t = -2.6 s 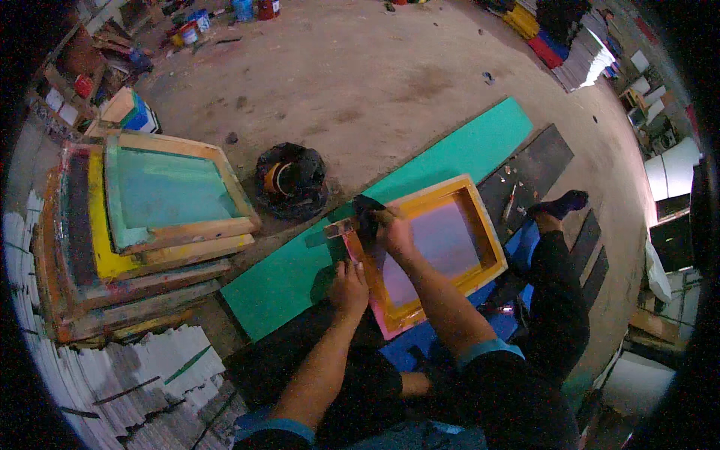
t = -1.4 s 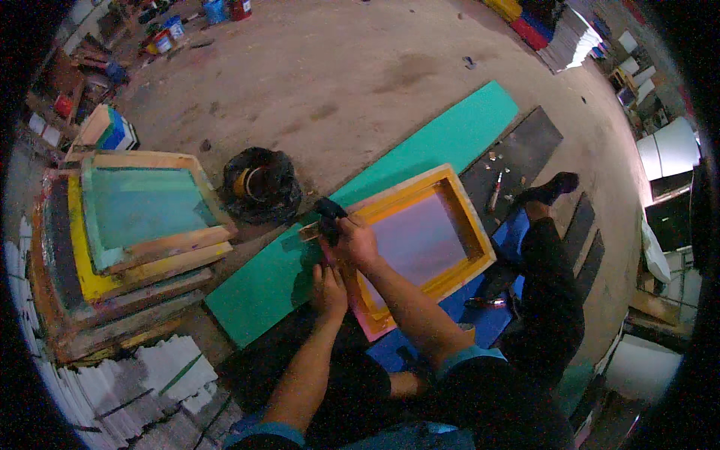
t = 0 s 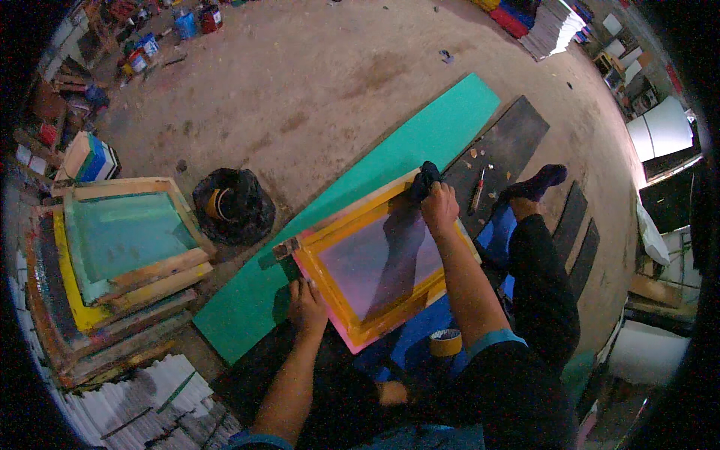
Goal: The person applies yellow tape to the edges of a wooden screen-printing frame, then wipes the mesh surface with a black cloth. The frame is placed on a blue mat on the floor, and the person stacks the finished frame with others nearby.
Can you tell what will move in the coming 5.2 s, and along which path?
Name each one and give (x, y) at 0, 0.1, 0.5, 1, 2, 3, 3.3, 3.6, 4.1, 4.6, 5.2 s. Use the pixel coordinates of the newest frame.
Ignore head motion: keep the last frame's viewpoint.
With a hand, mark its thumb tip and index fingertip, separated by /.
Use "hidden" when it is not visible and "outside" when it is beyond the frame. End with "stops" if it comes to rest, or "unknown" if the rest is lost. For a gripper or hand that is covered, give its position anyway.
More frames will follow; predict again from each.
black cloth: (424, 181) (422, 177) (436, 212) (427, 173) (434, 256) (332, 265) (329, 252) (328, 252) (329, 258) (354, 310) (364, 307)
right hand: (433, 194)/(433, 189) (426, 188)/(427, 182) (450, 223)/(451, 216) (424, 187)/(425, 181) (449, 267)/(453, 262) (338, 274)/(335, 266) (335, 258)/(331, 251) (334, 259)/(330, 251) (333, 265)/(329, 254) (360, 325)/(363, 315) (381, 312)/(384, 304)

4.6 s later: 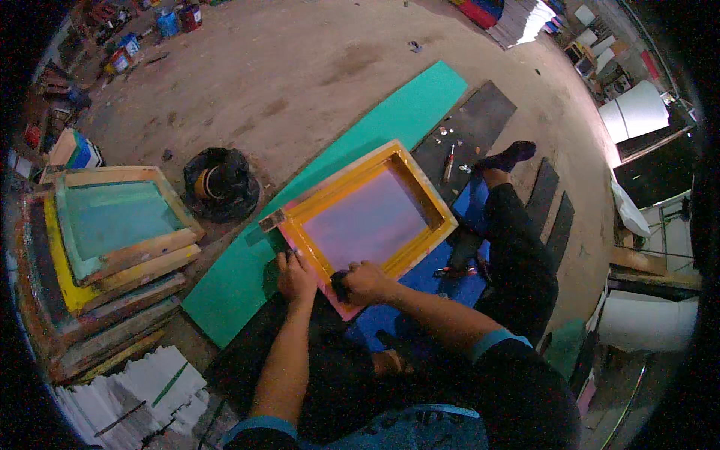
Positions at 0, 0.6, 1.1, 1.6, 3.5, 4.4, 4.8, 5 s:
black cloth: (341, 283) (350, 282) (339, 286) (322, 247) (302, 242) (305, 198) (376, 157) (373, 162)
left hand: (298, 253)/(290, 252) (303, 251)/(296, 253) (302, 251)/(294, 251) (301, 251)/(299, 254) (306, 261)/(301, 261) (302, 259)/(296, 262) (300, 257)/(296, 259) (302, 256)/(296, 256)
right hand: (348, 298)/(350, 289) (367, 286)/(369, 278) (343, 294)/(347, 289) (325, 265)/(326, 256) (317, 248)/(312, 233) (308, 218)/(305, 210) (382, 167)/(384, 160) (371, 178)/(370, 169)

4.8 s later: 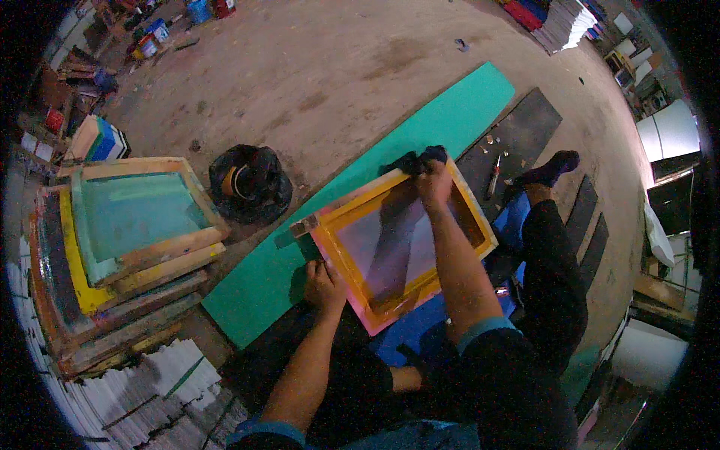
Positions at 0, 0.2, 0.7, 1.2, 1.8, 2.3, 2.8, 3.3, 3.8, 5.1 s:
wooden screen-printing frame with yellow tape and pink mesh: (398, 240) (403, 236) (401, 238) (400, 236) (397, 235) (395, 231) (388, 225) (388, 225) (369, 240) (358, 250)
black cloth: (417, 161) (414, 166) (442, 160) (446, 176) (464, 214) (499, 231) (480, 244) (511, 238) (486, 231) (463, 209)
left hand: (330, 263)/(325, 263) (331, 262)/(325, 260) (330, 260)/(327, 268) (328, 263)/(325, 267) (330, 254)/(324, 255) (343, 258)/(314, 243) (348, 285)/(321, 269) (339, 287)/(318, 270) (315, 295)/(299, 278) (304, 307)/(284, 284)
right hand: (423, 172)/(426, 164) (410, 183)/(410, 173) (448, 171)/(451, 165) (455, 189)/(458, 180) (473, 218)/(474, 213) (504, 236)/(509, 223) (480, 258)/(483, 243) (505, 245)/(512, 236) (485, 240)/(491, 228) (471, 228)/(478, 222)

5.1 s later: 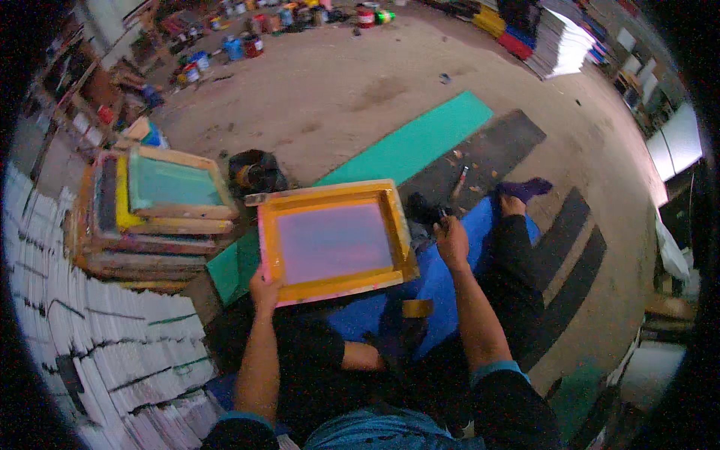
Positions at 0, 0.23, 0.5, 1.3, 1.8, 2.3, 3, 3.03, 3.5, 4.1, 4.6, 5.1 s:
wooden screen-printing frame with yellow tape and pink mesh: (334, 241) (331, 241) (326, 229) (370, 262) (391, 224) (404, 219) (452, 209) (453, 209) (488, 221) (593, 340) (624, 416) hidden
roll of yellow tape: (417, 308) (417, 308) (417, 308) (417, 308) (417, 308) (410, 286) (336, 215) (339, 210) (297, 177) stops
left hand: (283, 281)/(271, 262) (286, 281)/(271, 265) (273, 272)/(255, 247) (286, 266)/(299, 227) (407, 315)/(409, 295) (400, 294)/(396, 277) (319, 221)/(317, 216) (325, 216)/(323, 211) (380, 200)/(373, 184) (456, 215)/(460, 199) (601, 294)/(597, 283) (635, 352)/(642, 334)
right hand: (436, 228)/(444, 224) (403, 253)/(415, 245) (398, 253)/(408, 250) (431, 222)/(446, 186) (457, 210)/(462, 201) (467, 219)/(471, 216) (495, 233)/(497, 231) (499, 236)/(501, 233) (530, 258)/(532, 251) (602, 370)/(614, 347) (593, 449)/(606, 440) unknown

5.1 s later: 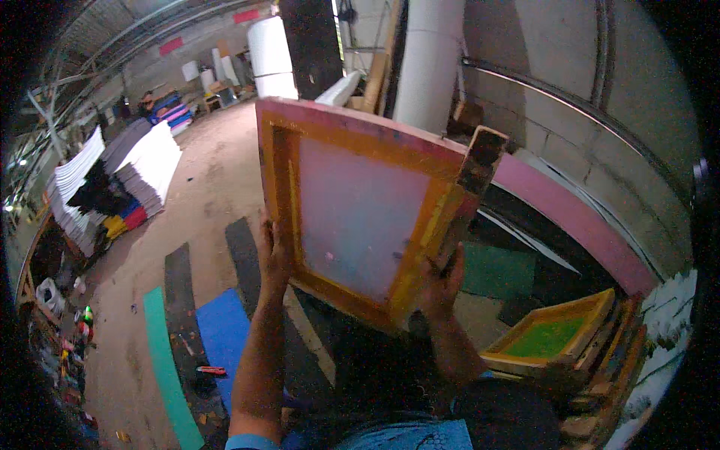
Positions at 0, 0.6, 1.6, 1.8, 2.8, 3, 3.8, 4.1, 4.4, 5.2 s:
wooden screen-printing frame with yellow tape and pink mesh: (360, 216) (506, 227) (542, 313) (543, 315) (557, 325) (557, 326) (547, 340) (547, 340) (547, 340) hidden
left hand: (278, 224)/(272, 211) (465, 225)/(474, 219) (526, 322)/(534, 315) (528, 327)/(531, 318) (546, 334)/(549, 325) (544, 336)/(544, 328) (493, 333)/(493, 338) (363, 260)/(369, 264) (214, 250)/(236, 254) (219, 369)/(218, 372)
right hand: (426, 263)/(444, 235) (449, 295)/(476, 283) (484, 347)/(485, 330) (485, 352)/(482, 334) (476, 364)/(469, 349) (469, 364)/(471, 352) (450, 340)/(467, 321) (350, 297)/(354, 266) (241, 284)/(220, 262) (247, 365)/(235, 352)

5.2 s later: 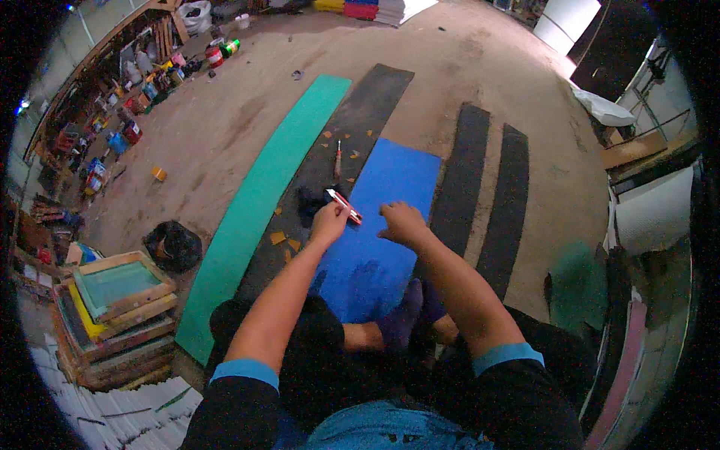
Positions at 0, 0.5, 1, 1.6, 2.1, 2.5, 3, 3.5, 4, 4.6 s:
black cloth: (312, 205) (312, 205) (312, 205) (312, 205) (312, 205) (317, 206) (303, 214) (286, 227) (297, 247) (301, 244)
red utility knife: (344, 206) (344, 206) (344, 206) (321, 203) (312, 209) (336, 202) (318, 206) (323, 227) (306, 212) (302, 224)
dark pliers: (404, 236) (396, 234) (321, 216) (325, 214) (316, 217) (335, 216) (328, 218) (321, 220) (317, 223) (310, 226)
left hand: (347, 208)/(339, 207) (328, 230)/(320, 225) (305, 227)/(300, 224) (318, 206)/(319, 213) (307, 202)/(311, 214) (308, 217)/(302, 214) (295, 212)/(300, 220) (291, 215)/(283, 223) (308, 214)/(314, 227) (303, 219)/(311, 218)
right hand: (382, 234)/(384, 212) (399, 240)/(404, 229) (326, 225)/(333, 219) (329, 219)/(336, 217) (320, 228)/(320, 215) (337, 220)/(341, 207) (314, 224)/(323, 217) (327, 239)/(338, 228) (309, 226)/(318, 221) (343, 183)/(344, 172)

